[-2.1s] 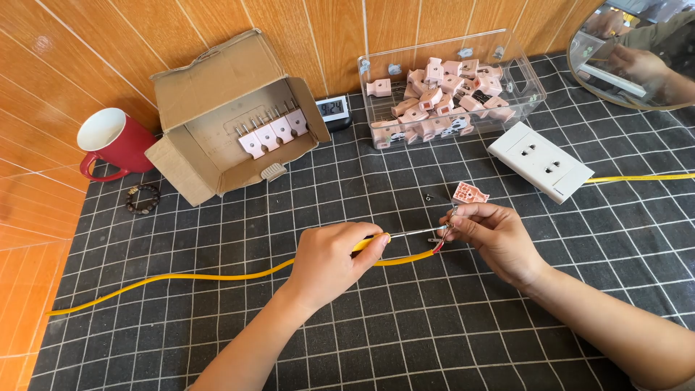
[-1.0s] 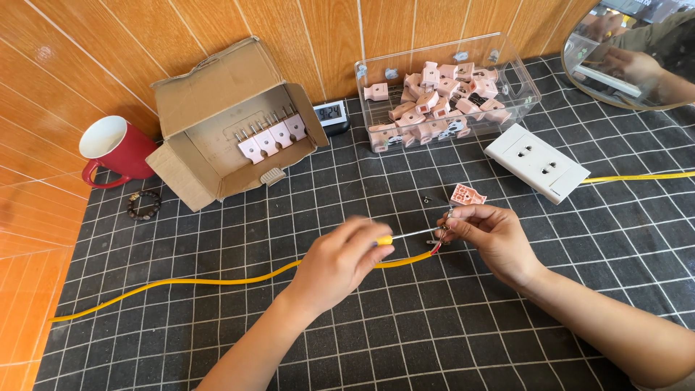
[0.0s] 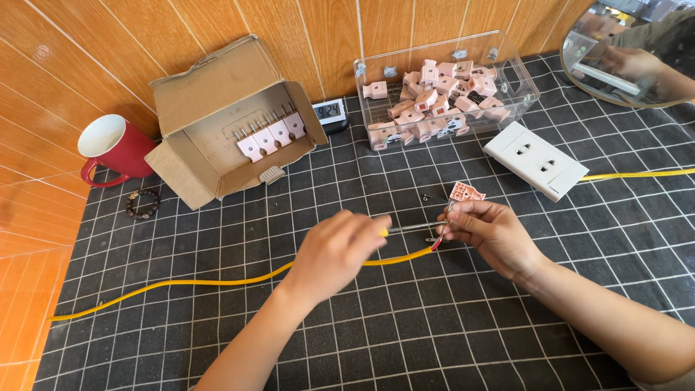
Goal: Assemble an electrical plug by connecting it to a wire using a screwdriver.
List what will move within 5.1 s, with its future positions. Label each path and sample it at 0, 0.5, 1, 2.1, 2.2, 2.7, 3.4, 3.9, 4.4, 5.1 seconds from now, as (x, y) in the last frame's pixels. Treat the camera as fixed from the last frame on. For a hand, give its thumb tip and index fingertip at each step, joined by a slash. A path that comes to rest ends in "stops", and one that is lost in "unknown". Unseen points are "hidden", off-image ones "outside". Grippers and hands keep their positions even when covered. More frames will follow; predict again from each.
yellow and blue screwdriver: (384, 231) (392, 264) (392, 263) (385, 256) stops
yellow electrical cable: (250, 280) (252, 281) (252, 277) (250, 267) stops
metal plug pin: (447, 216) (444, 210) (436, 209) (431, 202) (431, 202) (431, 202) stops
left hand: (383, 237)/(390, 224) (399, 268)/(398, 257) (395, 266)/(397, 256) (391, 254)/(392, 246) stops
right hand: (450, 214)/(446, 212) (449, 211)/(441, 205) (443, 223)/(436, 221) (445, 226)/(438, 226) (446, 224)/(439, 223) (443, 222)/(437, 214) (447, 219)/(441, 224) (449, 229)/(449, 237) (446, 233)/(447, 240) (437, 236)/(436, 238)

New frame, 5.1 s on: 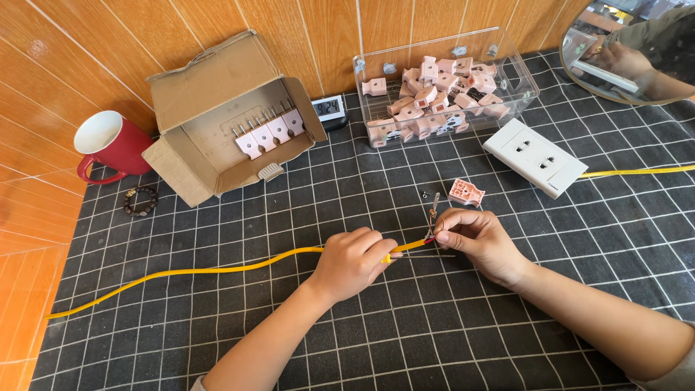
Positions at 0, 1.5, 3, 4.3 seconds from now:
yellow and blue screwdriver: (388, 258) (381, 253) (388, 263) (385, 240)
metal plug pin: (434, 238) (434, 238) (447, 217) (449, 214)
left hand: (391, 256)/(393, 247) (387, 252)/(389, 242) (395, 264)/(397, 255) (389, 250)/(381, 235)
right hand: (437, 235)/(436, 237) (449, 216)/(444, 207) (452, 217)/(448, 217) (450, 216)/(443, 215)

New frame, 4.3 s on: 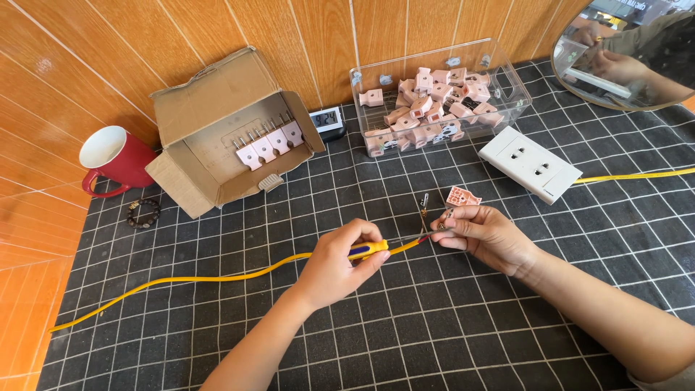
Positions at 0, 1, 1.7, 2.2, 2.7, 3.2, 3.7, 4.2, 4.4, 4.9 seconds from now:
yellow and blue screwdriver: (382, 245) (379, 242) (375, 241) (376, 240) (378, 239) (380, 243) (370, 224) (337, 219) stops
metal plug pin: (425, 204) (422, 210) (420, 210) (421, 213) (422, 217) (423, 219) (425, 222) (425, 207) (419, 202) (415, 199)
metal plug pin: (446, 219) (441, 223) (440, 223) (440, 226) (439, 224) (439, 224) (439, 226) (448, 222) (428, 207) (422, 203)
left hand: (387, 255)/(378, 241) (376, 244)/(377, 237) (364, 231)/(365, 239) (377, 242)/(381, 232) (375, 244)/(380, 238) (378, 249)/(380, 240) (370, 228)/(372, 222) (397, 264)/(397, 256) (397, 257)/(402, 253) (398, 253)/(402, 247)
right hand: (448, 221)/(440, 220) (439, 230)/(435, 227) (441, 230)/(435, 227) (439, 233)/(434, 230) (438, 231)/(434, 229) (441, 229)/(436, 228) (437, 229)/(433, 228) (446, 225)/(441, 220) (450, 209)/(448, 203) (452, 200)/(452, 192)

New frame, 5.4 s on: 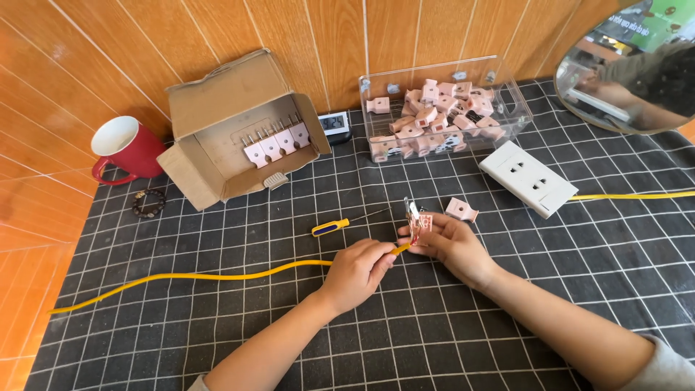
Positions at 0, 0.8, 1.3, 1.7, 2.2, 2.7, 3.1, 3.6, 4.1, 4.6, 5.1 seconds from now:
yellow electrical cable: (249, 276) (246, 279) (247, 283) (250, 294) (249, 293) (246, 289) (243, 286) (246, 286) (244, 292) (231, 294) (240, 290)
pink plug housing base: (421, 224) (417, 226) (421, 228) (422, 228) (421, 229) (413, 236) (411, 237) (412, 240) (412, 242) (407, 258) (414, 255)
pink plug housing cover: (460, 210) (460, 210) (460, 210) (460, 210) (460, 210) (460, 210) (460, 210) (460, 210) (460, 210) (466, 212) (482, 203)
metal plug pin: (408, 209) (413, 214) (417, 218) (417, 213) (420, 213) (405, 224) hidden hidden hidden hidden hidden
metal plug pin: (415, 212) (420, 213) (424, 217) (432, 214) (434, 215) (418, 223) (417, 221) (418, 225) (418, 227) hidden hidden
left hand: (391, 255)/(398, 251) (384, 253)/(396, 242) (385, 256)/(399, 245) (393, 265)/(410, 254) (388, 266)/(407, 252) (395, 262)/(403, 253) (407, 219)/(408, 214) (409, 223)/(411, 219) (407, 226)/(411, 215) (465, 218)/(454, 205) (487, 219)/(480, 192)
right hand: (418, 232)/(409, 216) (418, 234)/(405, 216) (415, 229)/(409, 220) (426, 221)/(410, 217) (425, 223)/(411, 218) (408, 228)/(400, 226) (408, 225)/(395, 229) (403, 236)/(395, 237) (402, 236)/(399, 245) (404, 254)/(397, 247) (407, 247)/(407, 244)

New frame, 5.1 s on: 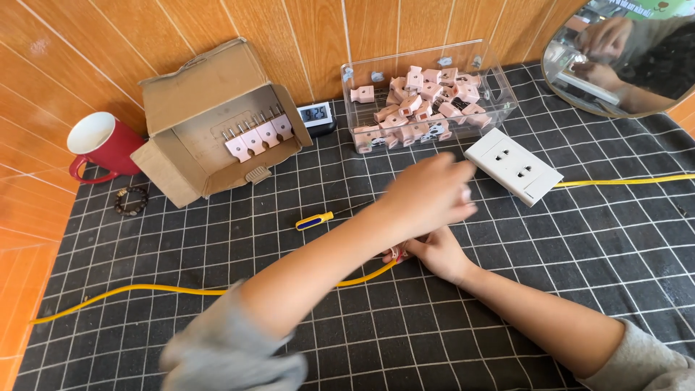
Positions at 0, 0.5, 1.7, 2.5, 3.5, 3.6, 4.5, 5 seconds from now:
pink plug housing base: (396, 251) (403, 241) (405, 230) (390, 235) stops
pink plug housing cover: (464, 195) (396, 239) (401, 227) (388, 231) stops
small metal screw: hidden hidden hidden hidden hidden (426, 199) (424, 208) (407, 214)
left hand: (468, 212)/(461, 184) (399, 257)/(399, 231) (403, 248)/(405, 228) (384, 224)/(387, 222) stops
right hand: (391, 242)/(391, 240) (391, 235)/(385, 240) (392, 238)/(386, 233) (423, 201)/(412, 193) (423, 205)/(422, 197) (425, 204)/(428, 192) (423, 211)/(424, 204) (410, 218)/(408, 212)

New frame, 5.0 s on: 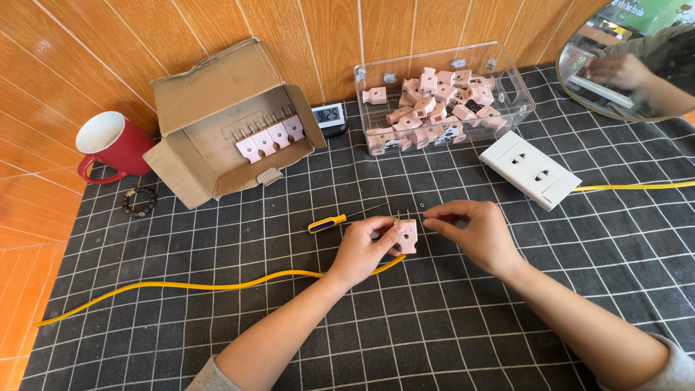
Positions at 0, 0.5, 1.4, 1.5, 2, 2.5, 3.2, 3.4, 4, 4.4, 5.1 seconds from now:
yellow and blue screwdriver: (341, 218) (341, 218) (341, 218) (341, 218) (341, 218) (341, 218) (343, 220) (349, 202) (371, 238) (365, 241) (385, 245)
pink plug housing base: (407, 239) (407, 233) (407, 239) (407, 239) (408, 238) (411, 238) (416, 234) (415, 234) (416, 228) stops
pink plug housing cover: (406, 236) (406, 230) (406, 235) (406, 236) (407, 234) (410, 235) (415, 230) (414, 232) (416, 226) (414, 225) (408, 227)
small metal screw: (425, 218) (403, 242) (406, 235) (406, 236) (407, 234) (410, 236) (416, 231) (415, 233) (416, 227) (413, 226) (408, 228)
left hand: (404, 229)/(405, 227) (408, 228)/(409, 226) (402, 227)/(406, 224) (403, 228)/(407, 225) (403, 227)/(406, 224) (405, 227)/(407, 223) (338, 230)/(341, 216) (340, 213)/(351, 203) (373, 240)/(367, 238) (371, 235)/(370, 237) (394, 263)/(380, 229)
right hand: (428, 223)/(426, 217) (409, 243)/(408, 239) (426, 214)/(424, 208) (429, 213)/(428, 209) (423, 214)/(423, 212) (416, 227)/(406, 234) (411, 243)/(413, 236) (412, 243)/(414, 238) (416, 237)/(411, 228) (411, 238)/(414, 232) (409, 239)/(411, 232)

